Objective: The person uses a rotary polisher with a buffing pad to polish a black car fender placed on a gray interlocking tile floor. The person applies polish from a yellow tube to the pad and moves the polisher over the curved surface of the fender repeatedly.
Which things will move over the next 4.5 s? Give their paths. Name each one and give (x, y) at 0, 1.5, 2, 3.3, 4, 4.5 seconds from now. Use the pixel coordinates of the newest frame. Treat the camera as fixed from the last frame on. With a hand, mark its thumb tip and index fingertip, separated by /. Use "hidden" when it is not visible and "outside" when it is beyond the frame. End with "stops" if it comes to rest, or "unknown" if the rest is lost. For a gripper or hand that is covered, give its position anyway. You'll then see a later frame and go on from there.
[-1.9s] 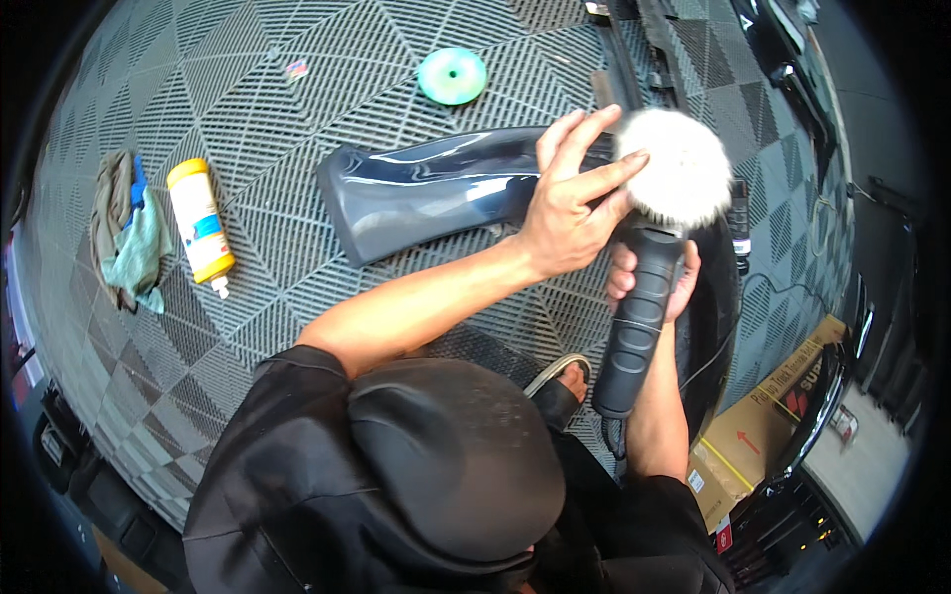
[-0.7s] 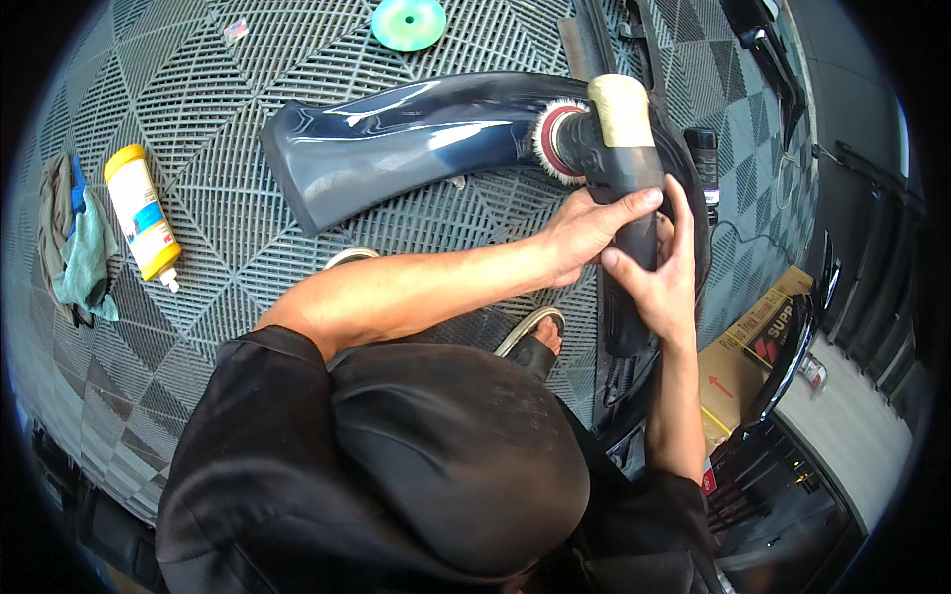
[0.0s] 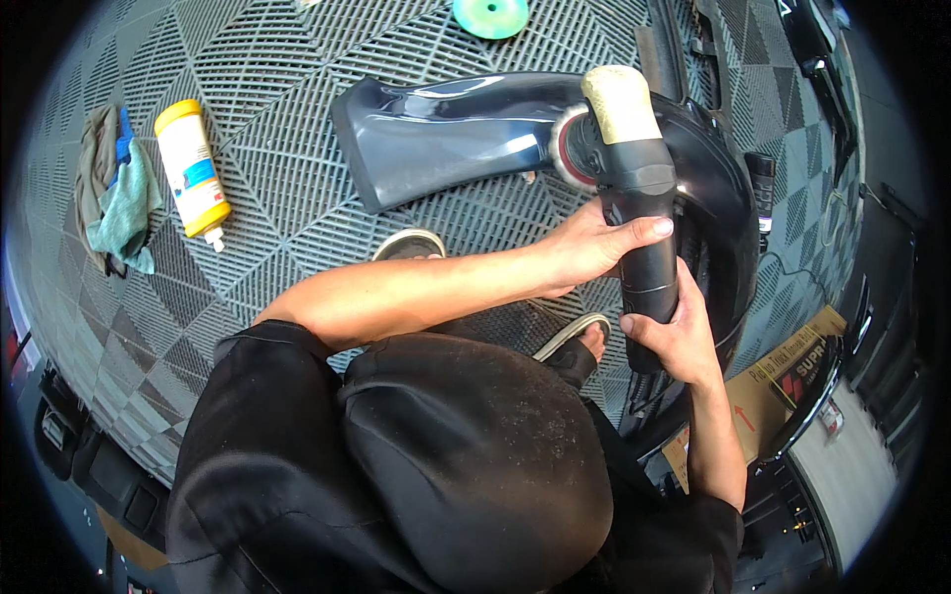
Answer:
black rotary polisher with wool buffing pad: (640, 208) (711, 235) (615, 203) (673, 223) (684, 211) (732, 240)
left hand: (667, 220)/(657, 208) (743, 250)/(721, 247) (638, 215)/(624, 222) (689, 159)/(658, 116) (708, 149)/(706, 84) (763, 192)/(773, 147)
right hand: (624, 323)/(645, 252) (684, 318)/(690, 281) (607, 326)/(629, 243) (674, 314)/(661, 273) (659, 307)/(665, 250) (695, 327)/(702, 268)

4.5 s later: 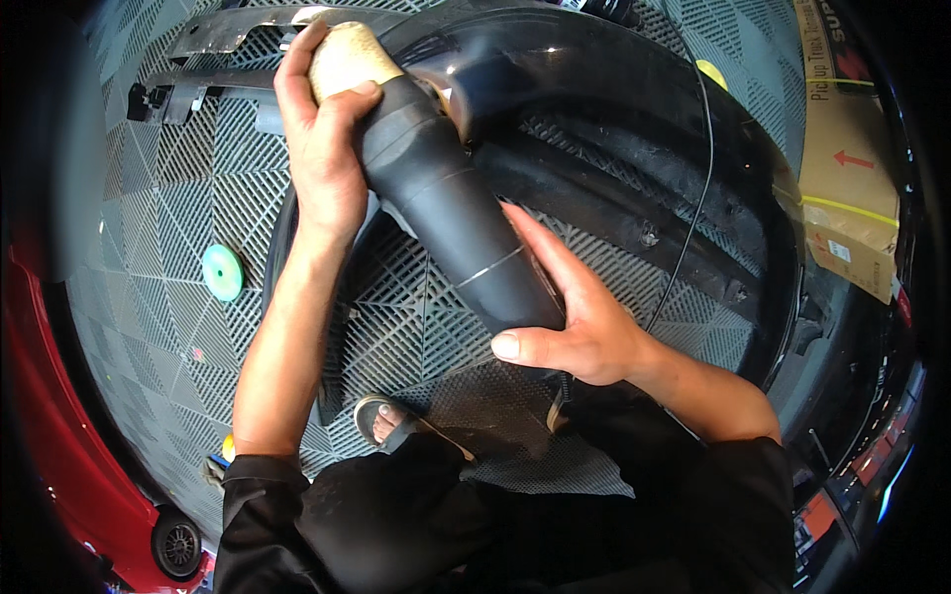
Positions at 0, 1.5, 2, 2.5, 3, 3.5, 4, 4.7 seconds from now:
black rotary polisher with wool buffing pad: (431, 181) (523, 202) (401, 302) (567, 157) (551, 173) (608, 167) (526, 187) (502, 202)
left hand: (364, 86)/(324, 27) (492, 155)/(399, 79) (359, 300)/(258, 289) (570, 124)/(478, 42) (559, 118)/(474, 55) (611, 76)/(566, 12) (485, 83)/(415, 31) (463, 108)/(383, 55)
right hand: (497, 351)/(505, 208) (561, 307)/(559, 247) (513, 349)/(476, 274) (609, 256)/(593, 204) (595, 270)/(584, 229) (632, 272)/(619, 231) (581, 295)/(564, 245) (536, 317)/(529, 255)

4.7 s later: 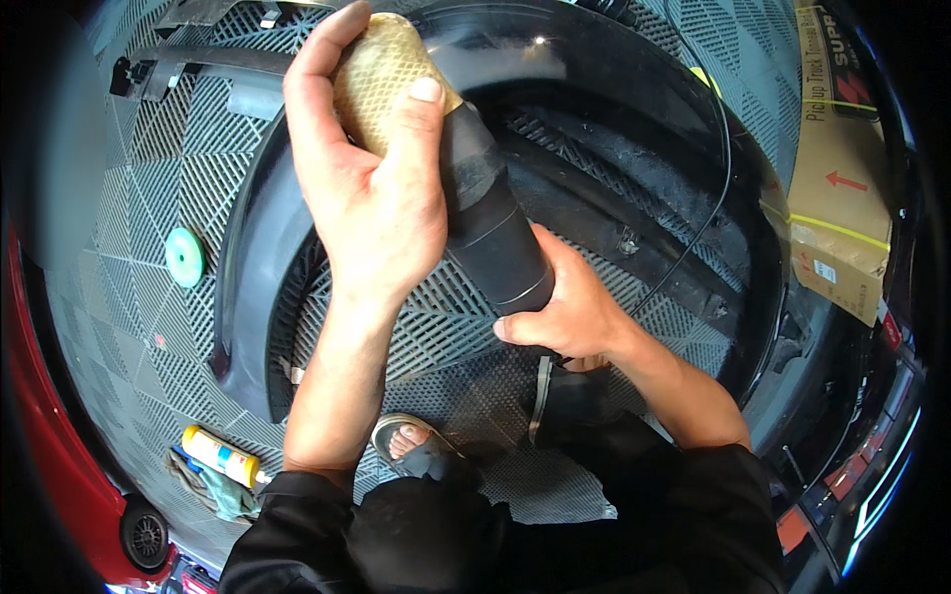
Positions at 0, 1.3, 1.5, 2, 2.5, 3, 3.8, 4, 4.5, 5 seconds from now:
black rotary polisher with wool buffing pad: (465, 193) (436, 191) (420, 197) (391, 223) (439, 192) (404, 229) (419, 207) (406, 216) (446, 180) (428, 184)
left hand: (424, 81)/(344, 24) (419, 96)/(325, 34) (392, 102)/(300, 44) (344, 134)/(257, 84) (427, 109)/(330, 41) (381, 157)/(280, 97) (412, 131)/(319, 55) (386, 134)/(291, 72) (436, 96)/(350, 19) (402, 98)/(328, 21)
right hand: (499, 324)/(496, 255) (491, 331)/(490, 258) (484, 335)/(484, 261) (467, 357)/(466, 279) (487, 340)/(489, 268) (456, 362)/(461, 289) (457, 355)/(465, 285) (449, 362)/(456, 294) (471, 340)/(479, 269) (465, 342)/(469, 274)

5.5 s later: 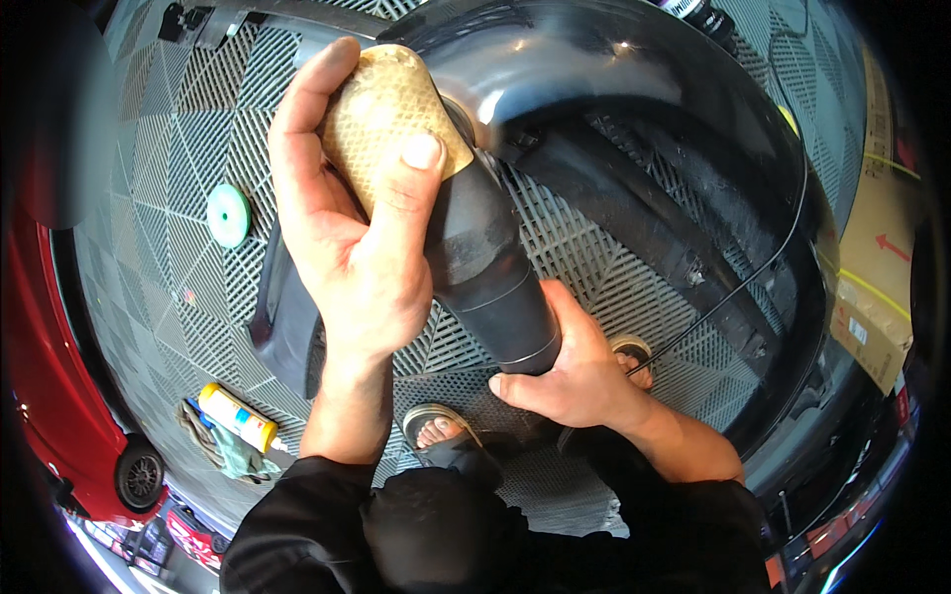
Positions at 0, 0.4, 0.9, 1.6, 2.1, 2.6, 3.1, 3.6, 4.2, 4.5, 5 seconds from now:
black rotary polisher with wool buffing pad: (467, 223) (468, 226) (637, 202) (467, 281) (352, 323) (428, 285) (498, 219) (381, 279) (361, 310) (486, 243) (413, 282)
left hand: (423, 141)/(329, 55) (425, 153)/(331, 67) (653, 46)/outside (395, 184)/(324, 124) (275, 294)/(230, 251) (345, 167)/(295, 124) (439, 43)/(386, 5) (307, 156)/(267, 110) (274, 206)/(241, 156) (396, 89)/(365, 41) (341, 135)/(293, 92)
right hand: (500, 375)/(511, 294) (509, 379)/(522, 298) (631, 333)/(634, 273) (517, 386)/(524, 326) (441, 413)/(439, 342) (478, 403)/(493, 336) (516, 365)/(532, 305) (415, 402)/(436, 330) (422, 432)/(434, 342) (515, 375)/(526, 308) (455, 404)/(473, 341)

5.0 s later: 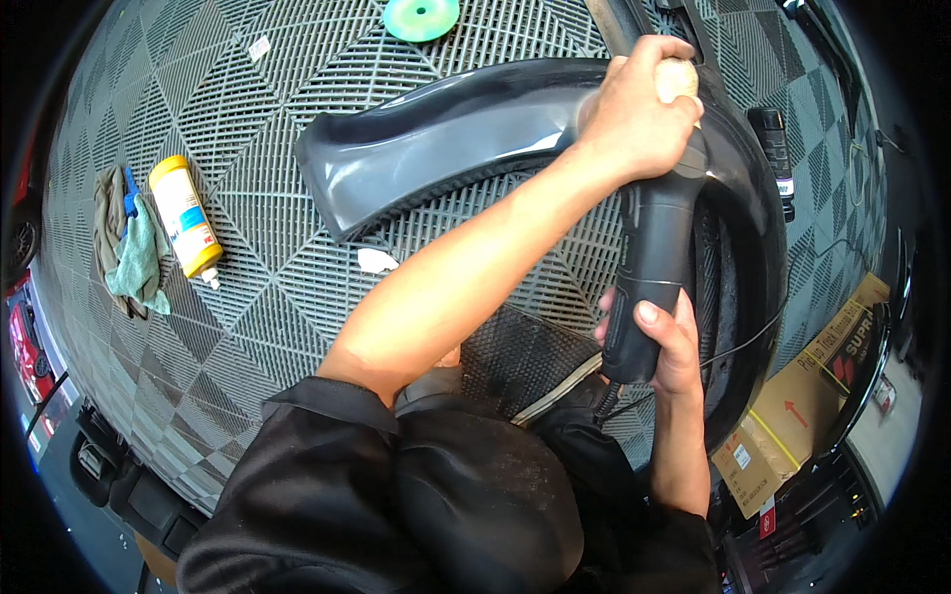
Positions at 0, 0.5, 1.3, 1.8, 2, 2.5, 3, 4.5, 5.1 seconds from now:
black rotary polisher with wool buffing pad: (661, 208) (562, 203) (443, 219) (387, 242) (398, 234) (492, 209) (404, 248) (314, 168) (283, 206)
left hand: (694, 107)/(679, 52) (575, 85)/(547, 28) (419, 100)/(396, 52) (352, 130)/(329, 86) (362, 125)/(337, 80) (497, 122)/(464, 74) (381, 176)/(339, 140) (281, 200)/(356, 160) (289, 211)/(351, 156)
right hand: (640, 305)/(627, 274) (547, 320)/(547, 269) (452, 348)/(464, 270) (413, 366)/(429, 280) (424, 359)/(435, 279) (519, 319)/(522, 278) (449, 335)/(465, 297) (333, 199)/(373, 187) (279, 227)/(327, 198)

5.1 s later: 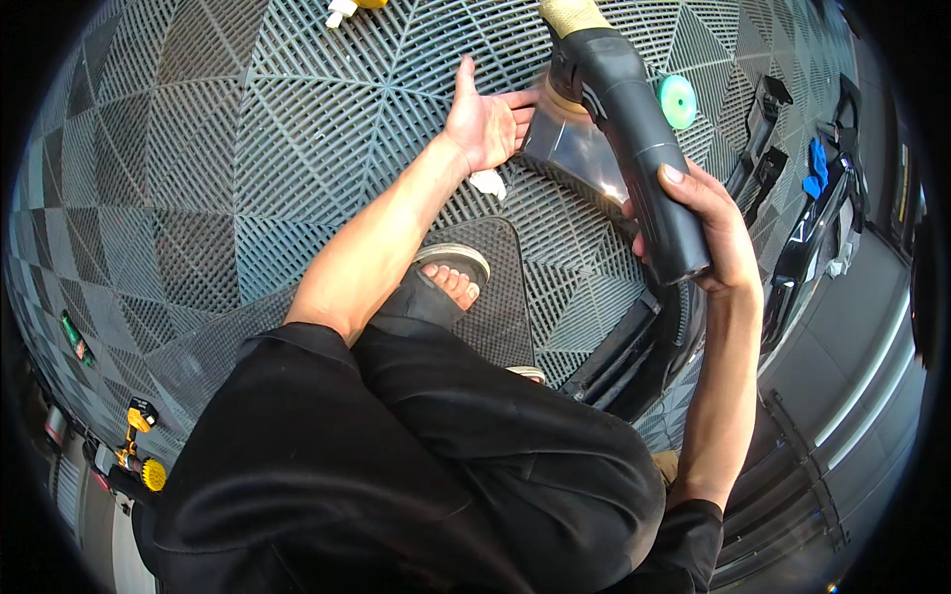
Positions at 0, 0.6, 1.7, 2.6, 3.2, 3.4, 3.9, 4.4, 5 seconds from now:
black rotary polisher with wool buffing pad: (627, 126) (603, 157) (617, 151) (605, 172) (620, 120) (639, 115) (652, 116) (661, 136) (670, 147)
left hand: (461, 54)/(555, 93) (460, 42)/(551, 84) (456, 43)/(546, 87) (450, 47)/(542, 85) (449, 47)/(552, 85) (451, 47)/(547, 89) (456, 48)/(541, 90) (462, 48)/(545, 90) (482, 48)/(550, 87)
right hand: (662, 165)/(635, 157) (647, 229)/(630, 183) (665, 227)/(657, 164) (656, 257)/(644, 191) (663, 169)/(644, 129) (675, 155)/(647, 127) (692, 151)/(655, 146) (707, 176)/(659, 169) (713, 186)/(666, 178)

